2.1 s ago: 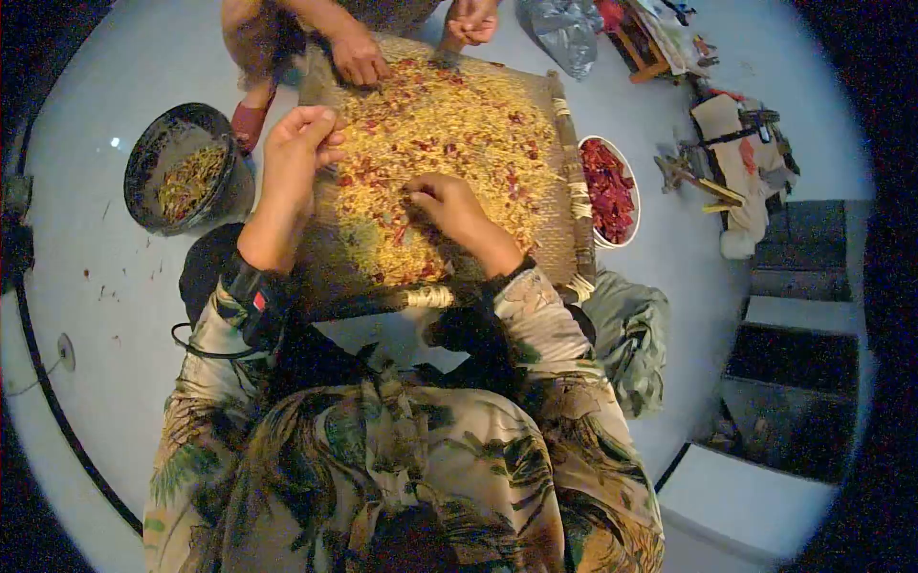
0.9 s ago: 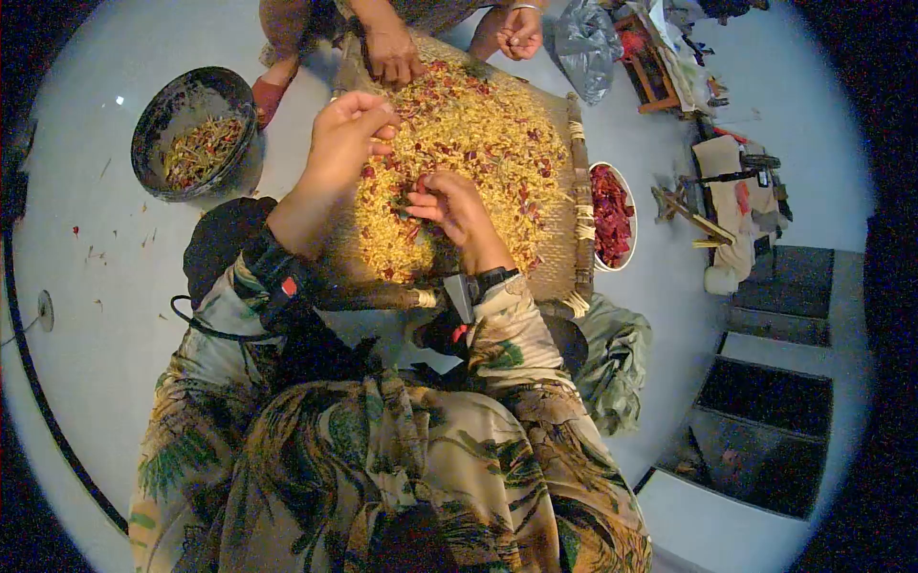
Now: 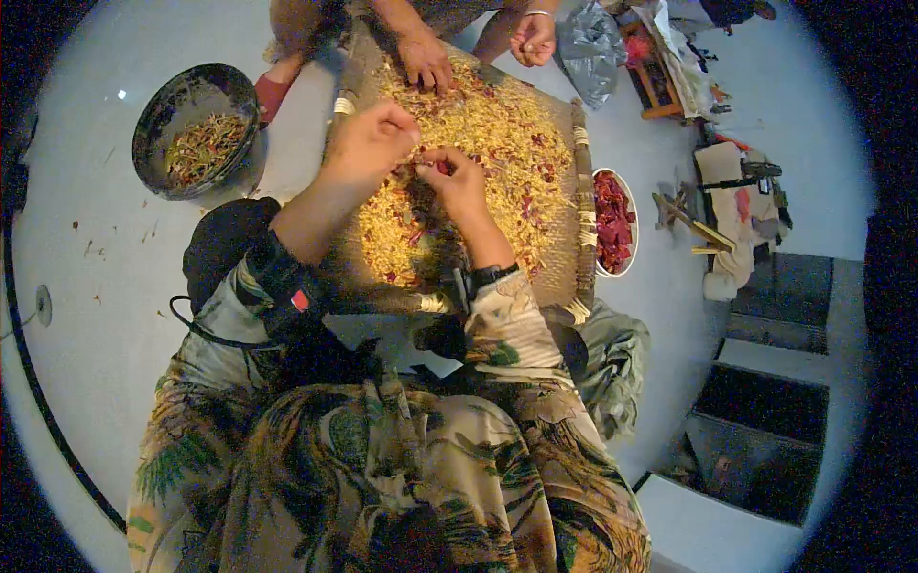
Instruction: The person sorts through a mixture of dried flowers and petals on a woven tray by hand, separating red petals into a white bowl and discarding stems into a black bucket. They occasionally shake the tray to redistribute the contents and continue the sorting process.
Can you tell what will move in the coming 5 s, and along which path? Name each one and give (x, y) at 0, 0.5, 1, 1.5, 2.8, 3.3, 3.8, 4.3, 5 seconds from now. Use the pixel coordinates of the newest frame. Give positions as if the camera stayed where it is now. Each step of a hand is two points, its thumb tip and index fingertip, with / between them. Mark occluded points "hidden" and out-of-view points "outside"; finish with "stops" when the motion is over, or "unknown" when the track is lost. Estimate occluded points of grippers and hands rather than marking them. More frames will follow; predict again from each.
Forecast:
dried red chili pieces: (440, 168) (472, 181) (464, 184) (461, 184) (469, 217) (448, 196) (437, 194) (448, 189) (463, 181)
left hand: (414, 135)/(408, 130) (444, 165)/(443, 161) (445, 167)/(443, 162) (445, 162)/(442, 166) (416, 136)/(415, 143) (253, 82)/(260, 85) (225, 111)/(221, 98) (388, 114)/(388, 110) (438, 180)/(428, 174)
right hand: (421, 171)/(426, 162) (454, 191)/(470, 170) (445, 188)/(450, 178) (452, 192)/(460, 193) (474, 216)/(470, 215) (453, 207)/(451, 191) (455, 195)/(442, 184) (373, 174)/(383, 172) (446, 176)/(446, 163)

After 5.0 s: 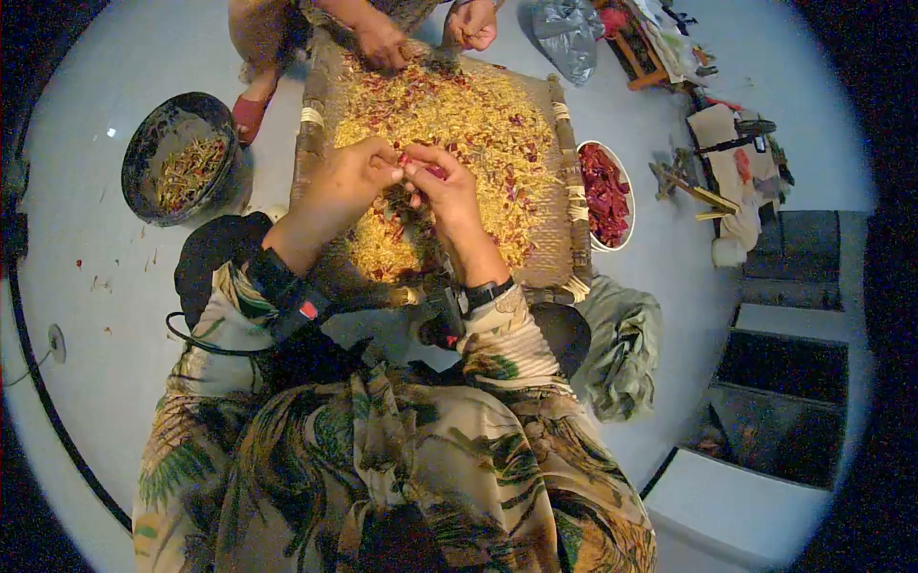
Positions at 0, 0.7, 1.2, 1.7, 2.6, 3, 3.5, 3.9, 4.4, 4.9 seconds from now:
dried red chili pieces: (429, 169) (472, 197) (561, 207) hidden hidden hidden hidden hidden hidden hidden
dried red chili piece: hidden hidden hidden hidden (453, 200) (449, 201) (451, 197) (455, 208) (449, 209) (492, 214)
left hand: (400, 171)/(391, 166) (403, 156)/(404, 166) (406, 168)/(400, 179) (408, 172)/(403, 182) (415, 172)/(409, 179) (441, 202)/(435, 205) (443, 202)/(440, 204) (447, 203)/(445, 203) (441, 197)/(438, 195) (421, 168)/(423, 173)
right hand: (410, 166)/(410, 154) (486, 185)/(474, 172) (589, 202)/(569, 194) (515, 221)/(507, 224) (453, 210)/(455, 216) (451, 211)/(455, 208) (455, 209)/(457, 208) (456, 212)/(446, 212) (462, 207)/(444, 204) (506, 209)/(489, 208)

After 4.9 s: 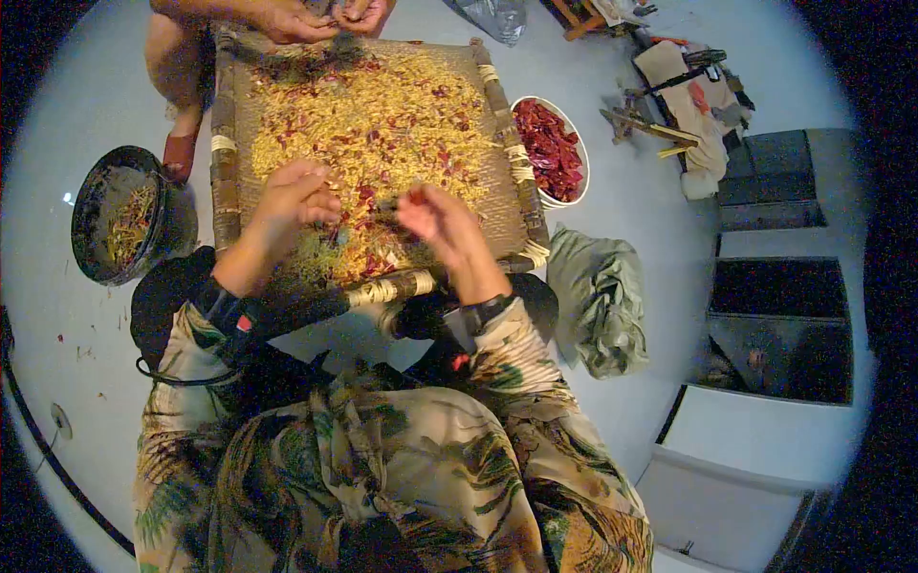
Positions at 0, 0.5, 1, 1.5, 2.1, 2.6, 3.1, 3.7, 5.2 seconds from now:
small bunch of dried stems: hidden (319, 189) (326, 192) (330, 196) (333, 193) (333, 198) (330, 200) (333, 202) (307, 182)
left hand: (324, 170)/(328, 174) (318, 165)/(326, 166) (324, 169)/(334, 169) (328, 172)/(338, 172) (331, 171)/(341, 173) (334, 174)/(342, 177) (330, 175)/(340, 177) (332, 181)/(341, 181) (304, 161)/(313, 164)
right hand: (431, 189)/(413, 191) (494, 149)/(494, 150) (460, 170)/(466, 166) (519, 129)/(515, 134) (462, 127)/(467, 120) (453, 131)/(455, 122) (447, 148)/(443, 142) (450, 149)/(456, 147) (404, 151)/(407, 142)

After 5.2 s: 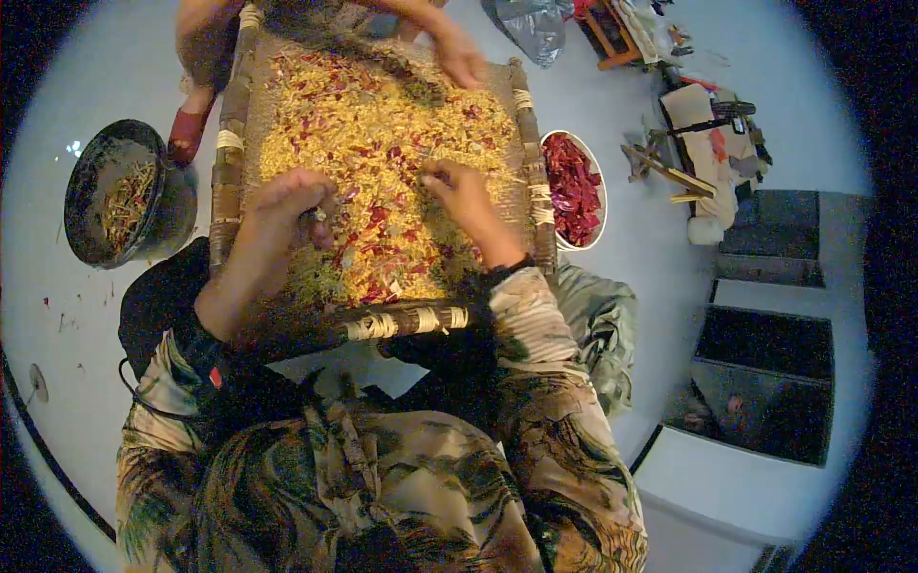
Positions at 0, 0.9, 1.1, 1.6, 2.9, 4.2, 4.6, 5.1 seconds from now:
small bunch of dried stems: (320, 215) (337, 230) (344, 238) (328, 220) (337, 234) hidden hidden hidden
dried red chili piece: hidden (413, 169) (398, 185) hidden hidden hidden hidden hidden
dried red chili piece: hidden hidden hidden hidden (410, 206) (393, 233) (384, 235) (396, 243)
left hand: (318, 190)/(329, 194) (340, 207)/(347, 206) (350, 221)/(359, 217) (337, 195)/(343, 198) (352, 209)/(355, 212) (379, 236)/(380, 233) stops
right hand: (427, 179)/(431, 169) (422, 174)/(405, 171) (407, 192)/(390, 185) (541, 174)/(526, 176) (423, 204)/(415, 205) (405, 233)/(399, 229) (395, 242)/(391, 234) (414, 240)/(404, 235)

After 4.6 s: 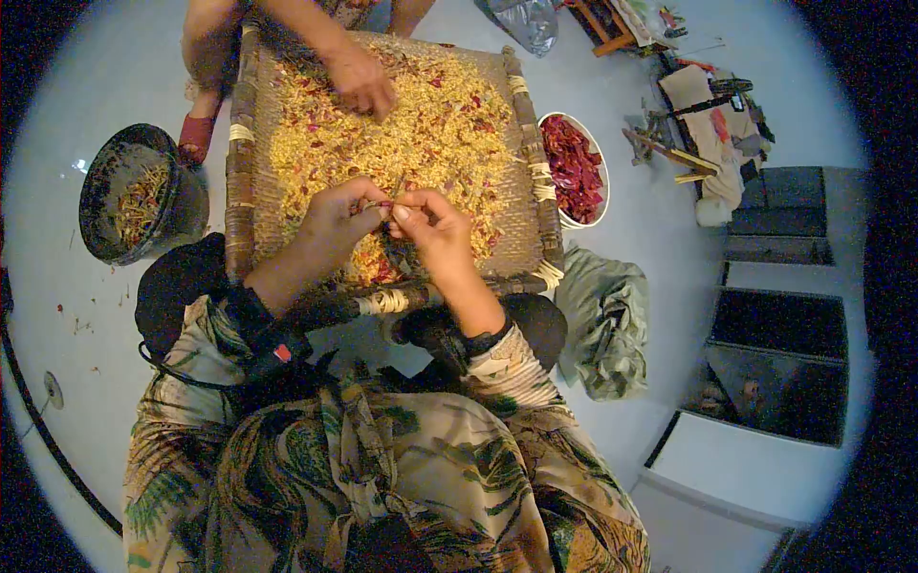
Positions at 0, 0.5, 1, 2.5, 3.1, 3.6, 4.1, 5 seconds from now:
small bunch of dried stems: hidden hidden hidden (285, 175) (280, 174) (285, 174) (306, 188) hidden
left hand: (384, 213)/(383, 210) (384, 205)/(385, 205) (369, 191)/(373, 192) (289, 140)/(299, 146) (286, 136)/(294, 141) (292, 138)/(302, 142) (324, 155)/(328, 160) (336, 157)/(336, 166)
right hand: (399, 211)/(396, 205) (417, 207)/(407, 204) (557, 183)/(549, 176) (357, 273)/(359, 274) (352, 239)/(351, 226) (359, 178)/(363, 159) (386, 166)/(384, 156) (381, 175)/(374, 169)

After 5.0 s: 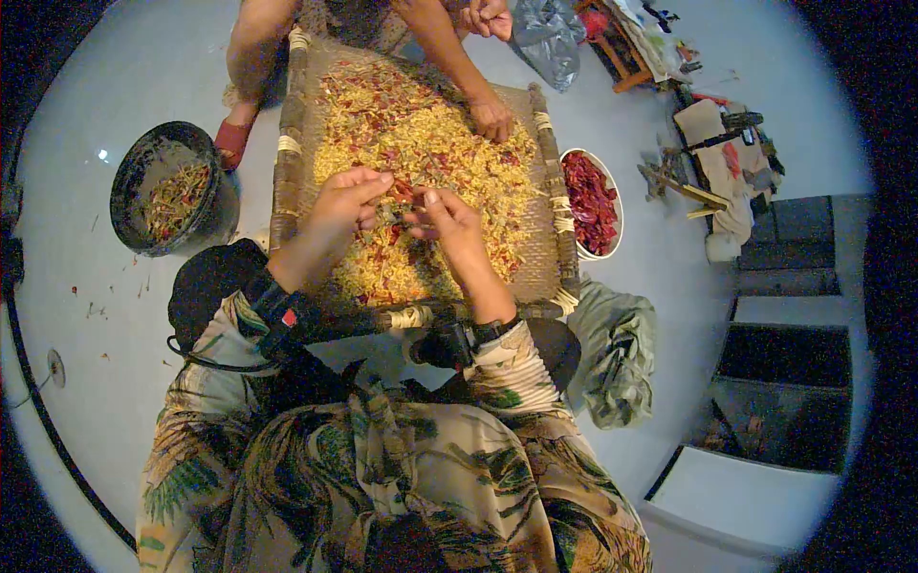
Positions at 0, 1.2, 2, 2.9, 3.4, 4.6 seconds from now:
left hand: (389, 178)/(387, 186) (392, 187)/(393, 190) (113, 169)/(135, 167) (298, 159)/(318, 160) (310, 160)/(328, 164) (325, 166)/(336, 169)
right hand: (426, 198)/(418, 192) (595, 216)/(589, 214) (499, 262)/(496, 257) (384, 253)/(381, 249) (374, 214)/(375, 198) (407, 196)/(415, 182)

